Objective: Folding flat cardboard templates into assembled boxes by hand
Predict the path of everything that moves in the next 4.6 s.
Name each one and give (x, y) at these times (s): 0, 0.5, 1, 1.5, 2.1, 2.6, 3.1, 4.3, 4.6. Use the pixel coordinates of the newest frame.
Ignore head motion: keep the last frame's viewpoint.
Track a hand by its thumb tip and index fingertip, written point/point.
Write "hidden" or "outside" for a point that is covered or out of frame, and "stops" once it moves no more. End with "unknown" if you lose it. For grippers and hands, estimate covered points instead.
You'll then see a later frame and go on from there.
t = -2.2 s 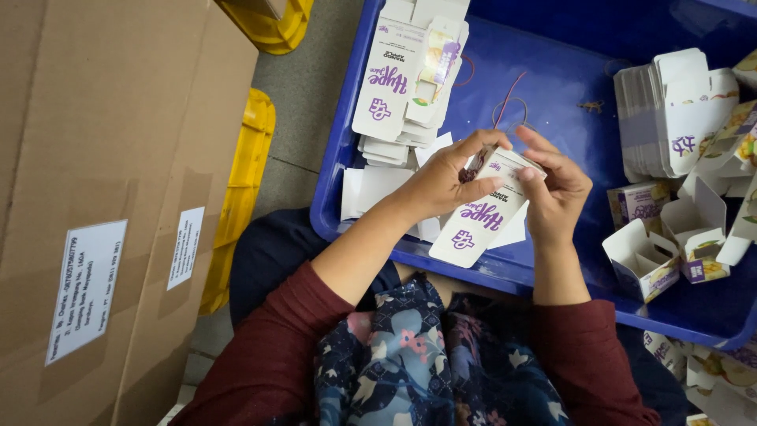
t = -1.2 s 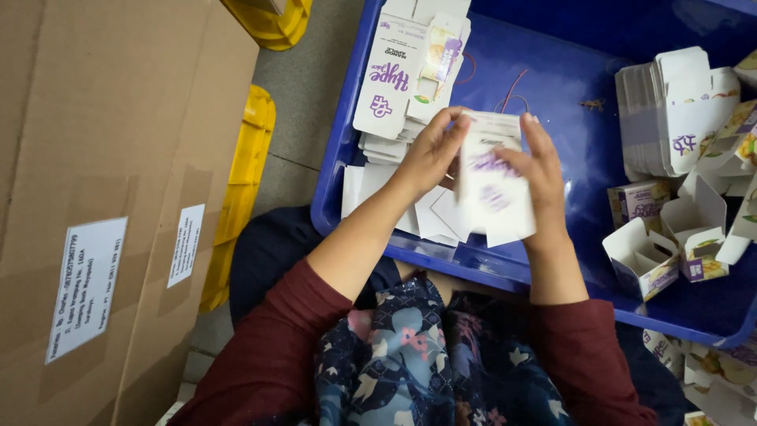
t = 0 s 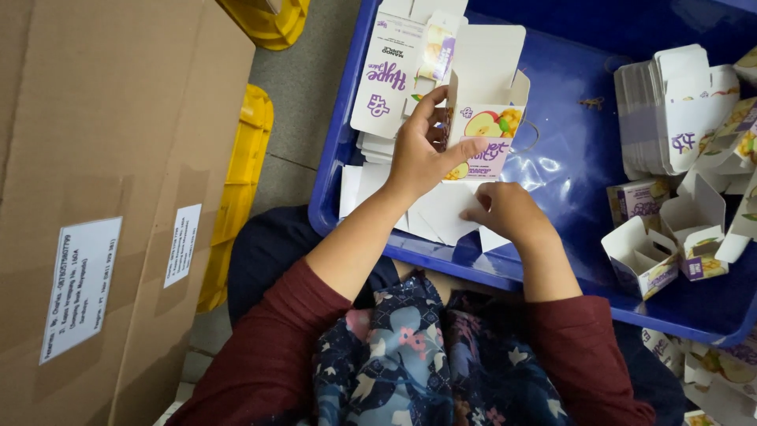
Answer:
white and purple fruit-print carton: (485, 124) (463, 114) (493, 150) (497, 173) (499, 189) (493, 169) (495, 176) (488, 171) (494, 179)
white cardboard divider insert: (455, 211) (475, 197) (528, 167) hidden hidden hidden hidden (560, 153) hidden
left hand: (486, 141)/(453, 89) (454, 115)/(452, 108) (473, 155)/(476, 139) (466, 182)/(481, 158) (461, 202)/(490, 170) (459, 188)/(481, 149) (459, 198)/(484, 158) (449, 185)/(479, 146) (452, 198)/(488, 159)
right hand: (469, 220)/(480, 207) (493, 176)/(489, 171) (539, 151)/(537, 141) (545, 150)/(552, 147) (543, 141)/(539, 168) (520, 158)/(515, 159) (538, 164)/(544, 175) (548, 167)/(548, 162) (503, 178)/(505, 178)

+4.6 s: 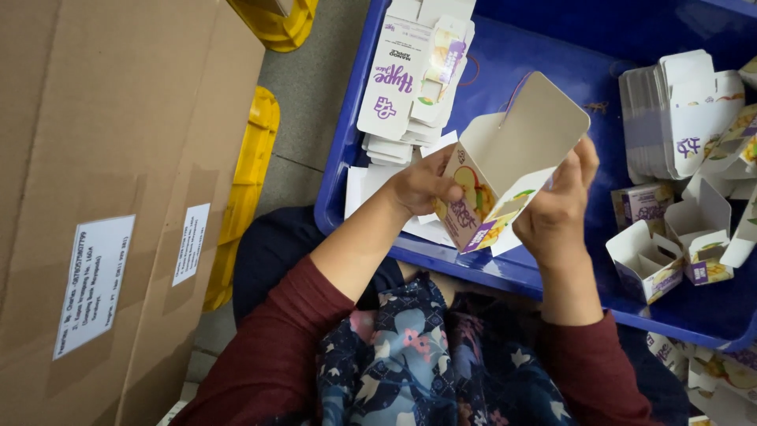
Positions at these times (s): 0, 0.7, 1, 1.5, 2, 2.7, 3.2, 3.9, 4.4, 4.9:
white and purple fruit-print carton: (497, 180) (500, 185) (498, 185) (490, 176) (505, 193) (514, 216) (511, 193) (496, 156) (495, 150) (485, 122)
white cardboard divider insert: hidden hidden hidden hidden hidden (517, 167) (502, 140) (518, 162) (529, 180) (579, 119)
left hand: (454, 199)/(490, 161) (457, 203)/(495, 164) (456, 202)/(489, 167) (452, 194)/(481, 165) (460, 214)/(494, 181) (472, 229)/(516, 192) (468, 217)/(502, 173) (467, 185)/(483, 141) (475, 173)/(479, 142) (465, 157)/(465, 104)
right hand: (505, 179)/(507, 179) (544, 165)/(547, 154) (556, 167)/(555, 171) (495, 169)/(501, 156) (541, 163)/(537, 180) (541, 164)/(540, 178) (526, 174)/(524, 175) (523, 155)/(529, 135) (491, 165)/(507, 144) (565, 144)/(580, 119)

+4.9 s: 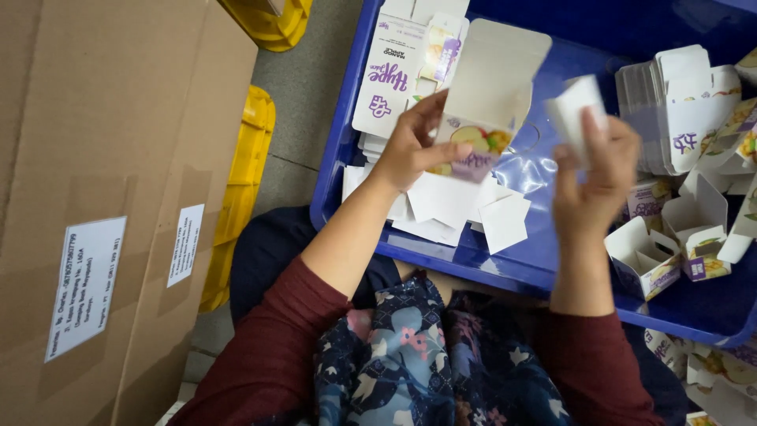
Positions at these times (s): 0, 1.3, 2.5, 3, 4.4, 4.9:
white and purple fruit-print carton: (483, 118) (489, 138) (494, 147) (495, 159) (492, 164) (472, 107)
white cardboard divider insert: (577, 115) (536, 167) (521, 175) (527, 181) hidden hidden
left hand: (464, 154)/(463, 100) (479, 161)/(441, 76) (487, 156)/(472, 93) (491, 165)/(480, 107) (485, 139)/(479, 113) (423, 97)/(426, 75)
right hand: (563, 140)/(578, 115) (525, 192)/(542, 161) (525, 187)/(526, 162) (534, 185)/(534, 169) (519, 187)/(519, 183) (521, 226)/(511, 188)

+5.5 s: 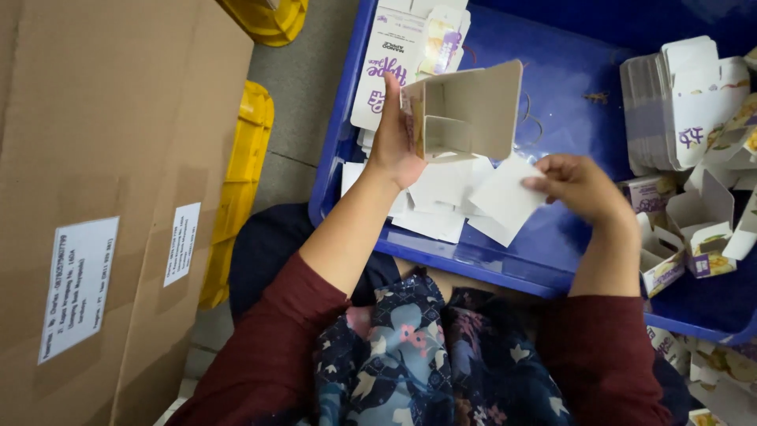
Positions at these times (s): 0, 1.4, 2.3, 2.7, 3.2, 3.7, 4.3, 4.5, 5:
white and purple fruit-print carton: (455, 115) (461, 230) (464, 224) (451, 239) (469, 231) (468, 233) (463, 226) stops
white cardboard divider insert: (510, 193) (499, 147) (516, 133) (546, 195) (516, 147) (510, 146) (489, 133) stops
left hand: (383, 80)/(438, 70) (479, 154)/(472, 199) (471, 144)/(495, 151) (486, 171)/(514, 151) (491, 160)/(503, 172) (489, 163)/(500, 179) (478, 153)/(490, 167) stops
right hand: (530, 186)/(532, 181) (525, 142)/(521, 142) (531, 148)/(543, 145) (557, 187)/(563, 162) (537, 152)/(547, 136) (531, 149)/(540, 159) (507, 159)/(492, 139) (506, 162)/(489, 135) (499, 160)/(500, 144)

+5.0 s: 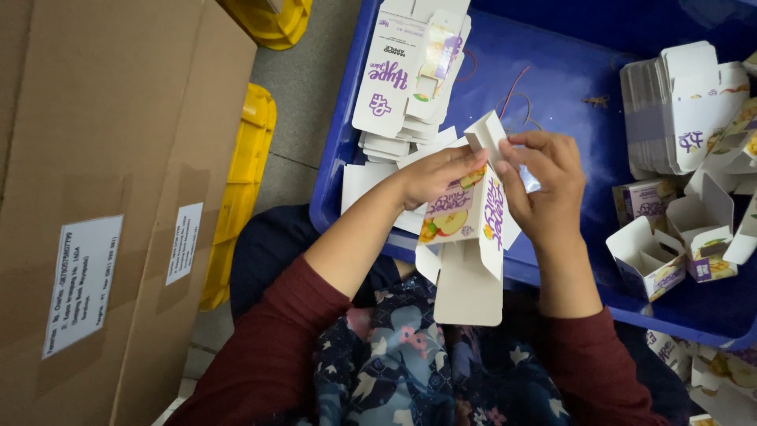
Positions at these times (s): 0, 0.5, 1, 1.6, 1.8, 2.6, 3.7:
white and purple fruit-print carton: (464, 222) (458, 225) (468, 218) (471, 214) (491, 180) (476, 172) (482, 167)
white cardboard divider insert: (488, 136) (485, 139) (499, 133) (507, 137) (603, 114) hidden hidden
left hand: (477, 150)/(487, 170) (477, 153)/(486, 171) (478, 143)/(493, 156) (478, 141)/(497, 154) (451, 109)/(482, 112) (429, 114)/(471, 101) (476, 131)/(483, 122)
right hand: (499, 161)/(501, 145) (491, 164)/(494, 125) (507, 152)/(525, 142) (517, 151)/(532, 140) (605, 144)/(620, 109) (543, 189)/(532, 172) (517, 179)/(503, 190)

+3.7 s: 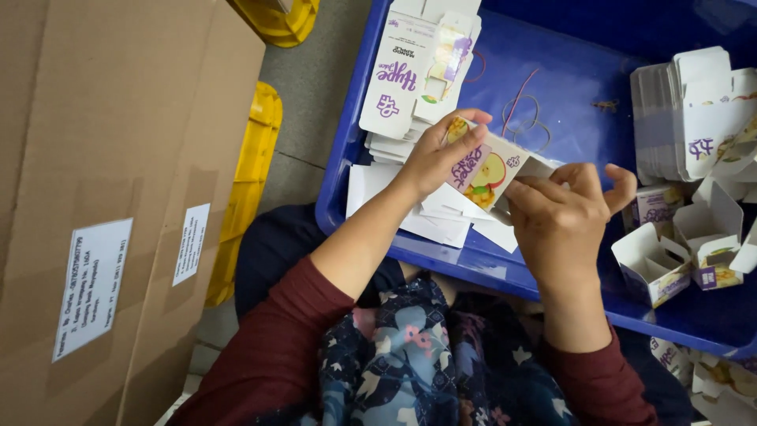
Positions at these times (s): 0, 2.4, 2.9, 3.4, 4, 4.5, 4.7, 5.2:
white and purple fruit-print carton: (413, 71) (413, 71) (413, 71) (417, 64) (491, 80) (474, 167) (472, 155) (475, 155)
left hand: (481, 131)/(488, 122) (429, 97)/(443, 78) (369, 97)/(371, 64) (354, 104)/(357, 66) (405, 106)/(372, 60) (476, 160)/(518, 126) (472, 147)/(474, 130) (476, 132)/(472, 110)

